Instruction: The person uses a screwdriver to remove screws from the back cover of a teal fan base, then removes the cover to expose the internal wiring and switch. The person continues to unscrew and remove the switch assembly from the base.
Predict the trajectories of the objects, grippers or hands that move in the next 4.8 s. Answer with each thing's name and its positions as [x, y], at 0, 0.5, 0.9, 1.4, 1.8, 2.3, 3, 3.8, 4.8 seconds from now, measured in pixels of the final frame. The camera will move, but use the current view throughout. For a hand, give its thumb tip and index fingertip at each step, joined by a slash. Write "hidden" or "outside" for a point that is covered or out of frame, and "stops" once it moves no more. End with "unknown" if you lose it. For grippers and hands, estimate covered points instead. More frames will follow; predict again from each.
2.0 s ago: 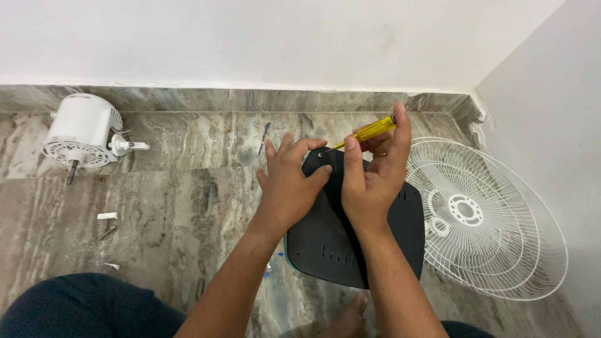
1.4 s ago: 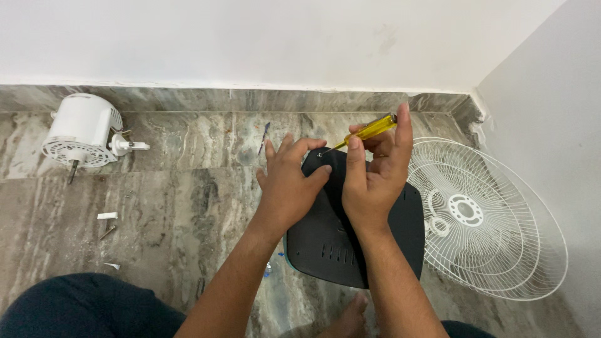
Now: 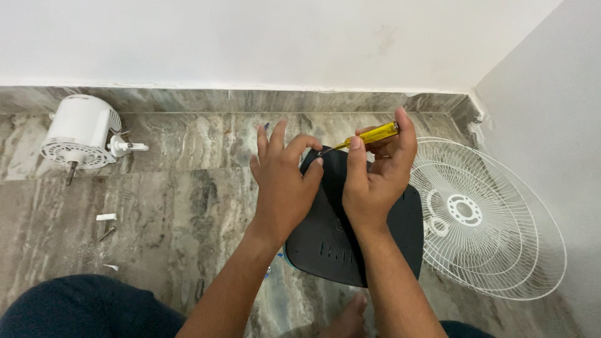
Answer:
right hand: [357, 142]/[401, 112] [361, 140]/[405, 112] [354, 143]/[393, 115] [354, 142]/[394, 115] [355, 145]/[394, 122] [362, 148]/[398, 119] [358, 143]/[397, 116] [366, 147]/[404, 116] [364, 146]/[392, 125]

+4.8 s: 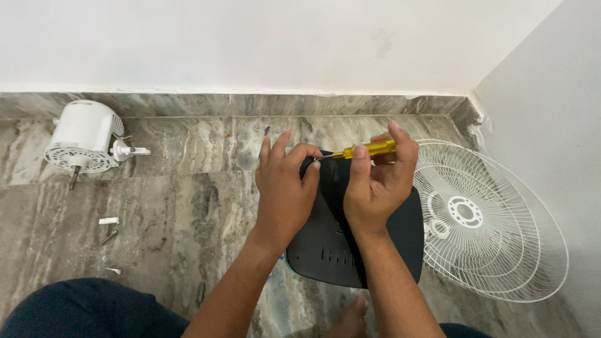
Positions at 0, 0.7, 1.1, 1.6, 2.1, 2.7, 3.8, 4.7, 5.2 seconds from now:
yellow screwdriver: [366, 150] [361, 145] [358, 145] [359, 142] [362, 148] [363, 152] [370, 154] [330, 187] [318, 199]
black vented base cover: [352, 223] [352, 223] [352, 223] [352, 223] [352, 223] [352, 223] [352, 223] [314, 223] [293, 220]
teal fan base: hidden hidden hidden hidden hidden hidden hidden [311, 178] [301, 186]
small metal screw: [316, 160] [314, 158] [316, 159] [316, 160] [316, 160] [316, 160] hidden [281, 187] hidden
left hand: [316, 165]/[317, 155] [315, 165]/[316, 154] [315, 166]/[312, 153] [315, 166]/[313, 153] [316, 165]/[312, 154] [316, 165]/[311, 152] [311, 157]/[301, 163] [281, 191]/[276, 185] [276, 201]/[270, 196]
right hand: [364, 150]/[392, 128] [359, 147]/[389, 123] [361, 153]/[393, 121] [364, 151]/[392, 122] [365, 154]/[395, 129] [365, 156]/[395, 131] [382, 150]/[412, 128] [341, 175]/[362, 148] [329, 189]/[344, 156]

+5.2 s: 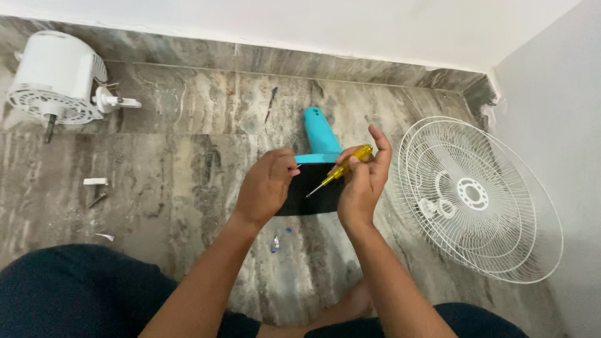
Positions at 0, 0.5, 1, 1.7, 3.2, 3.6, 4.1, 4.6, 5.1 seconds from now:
yellow screwdriver: [341, 170] [320, 174] [200, 166] [161, 163] [313, 149] [405, 157] [392, 173] [403, 161] [404, 158]
black vented base cover: [315, 190] [309, 188] [309, 188] [309, 188] [309, 188] [326, 191] [318, 186] [345, 158] [353, 156]
left hand: [297, 169]/[292, 164] [272, 152]/[269, 149] [141, 153]/[139, 146] [111, 173]/[110, 163] [262, 154]/[253, 139] [328, 172]/[333, 156] [326, 169]/[324, 151] [319, 141]/[302, 115] [324, 142]/[300, 106]
right hand: [353, 160]/[372, 127] [330, 165]/[346, 129] [192, 165]/[186, 149] [144, 170]/[143, 157] [312, 133]/[331, 121] [409, 156]/[432, 142] [397, 165]/[404, 146] [391, 157]/[393, 149] [405, 142]/[399, 129]

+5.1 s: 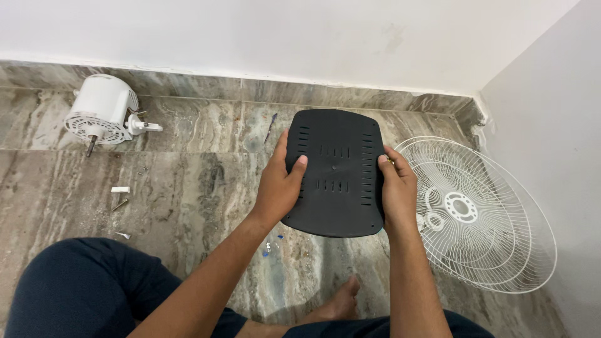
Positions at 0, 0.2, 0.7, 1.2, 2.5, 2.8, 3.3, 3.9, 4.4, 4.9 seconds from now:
yellow screwdriver: [386, 174] [385, 172] [384, 168] [384, 164] [373, 169] [362, 175] [381, 160] [238, 196] [180, 214] [176, 203]
black vented base cover: [334, 171] [334, 170] [330, 173] [330, 178] [322, 184] [316, 186] [324, 192] stops
teal fan base: hidden hidden hidden hidden hidden [324, 136] [324, 146] [305, 156] stops
left hand: [304, 158]/[284, 127] [308, 154]/[288, 124] [310, 166]/[278, 128] [332, 154]/[317, 113] [331, 156]/[312, 122] [321, 164]/[302, 134] [303, 183]/[302, 146] [224, 218]/[225, 213] [170, 238]/[164, 235] [170, 212]/[159, 202]
right hand: [383, 158]/[380, 147] [383, 157]/[376, 147] [368, 161]/[374, 141] [370, 159]/[373, 143] [357, 166]/[367, 143] [346, 173]/[356, 153] [375, 160]/[374, 155] [244, 184]/[255, 175] [187, 203]/[198, 190] [189, 209]/[191, 195]

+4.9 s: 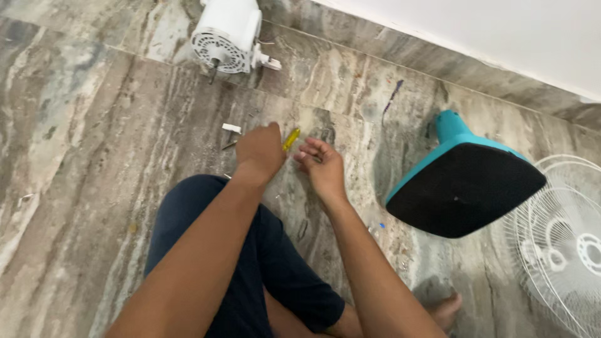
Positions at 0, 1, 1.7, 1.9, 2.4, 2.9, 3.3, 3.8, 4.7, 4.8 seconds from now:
yellow screwdriver: [288, 144] [302, 145] stops
black vented base cover: [464, 191] [467, 192] [446, 193] [450, 192] [448, 198] [444, 205] [445, 203] [458, 206] [461, 237] [470, 241]
teal fan base: [458, 141] [478, 140] [459, 143] [463, 143] [458, 149] [450, 158] [452, 155] [451, 163] stops
left hand: [283, 152]/[273, 138] [422, 204]/[427, 169] [415, 188]/[409, 169] [430, 184]/[431, 150] [447, 181]/[461, 146] [441, 183]/[450, 152] [444, 186]/[453, 158] [461, 186]/[464, 164] [497, 223]/[500, 206] [506, 218]/[501, 204]
right hand: [303, 155]/[306, 141] [483, 215]/[514, 199] [491, 202]/[517, 201] [492, 194]/[534, 176] [484, 193]/[527, 181] [473, 200]/[522, 191] [470, 198]/[524, 191] [488, 199]/[546, 201] [522, 237]/[548, 235] [536, 235]/[555, 233]

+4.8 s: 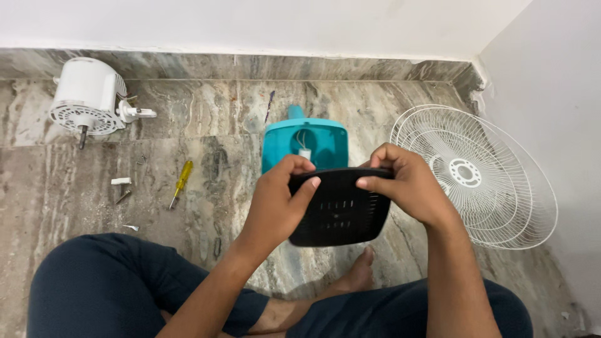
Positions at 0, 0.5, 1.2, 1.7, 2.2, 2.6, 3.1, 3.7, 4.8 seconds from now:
black vented base cover: [338, 207] [360, 163] [451, 140] [449, 167] [432, 154] stops
teal fan base: [305, 150] [305, 150] [305, 150] [305, 150] [305, 150] [305, 150] [310, 154] [299, 146] [279, 140]
left hand: [315, 180]/[310, 171] [309, 142]/[346, 161] [424, 161]/[412, 130] [440, 193]/[441, 176] [389, 172]/[400, 156] [286, 180]/[288, 162] [253, 198]/[255, 186] [259, 195]/[247, 174] [267, 184]/[261, 168]
right hand: [361, 183]/[371, 175] [417, 183]/[429, 180] [510, 167]/[517, 155] [485, 183]/[493, 182] [473, 174]/[494, 162] [341, 164]/[342, 148] [345, 165]/[355, 150] [340, 167]/[344, 154] [330, 154]/[333, 141]

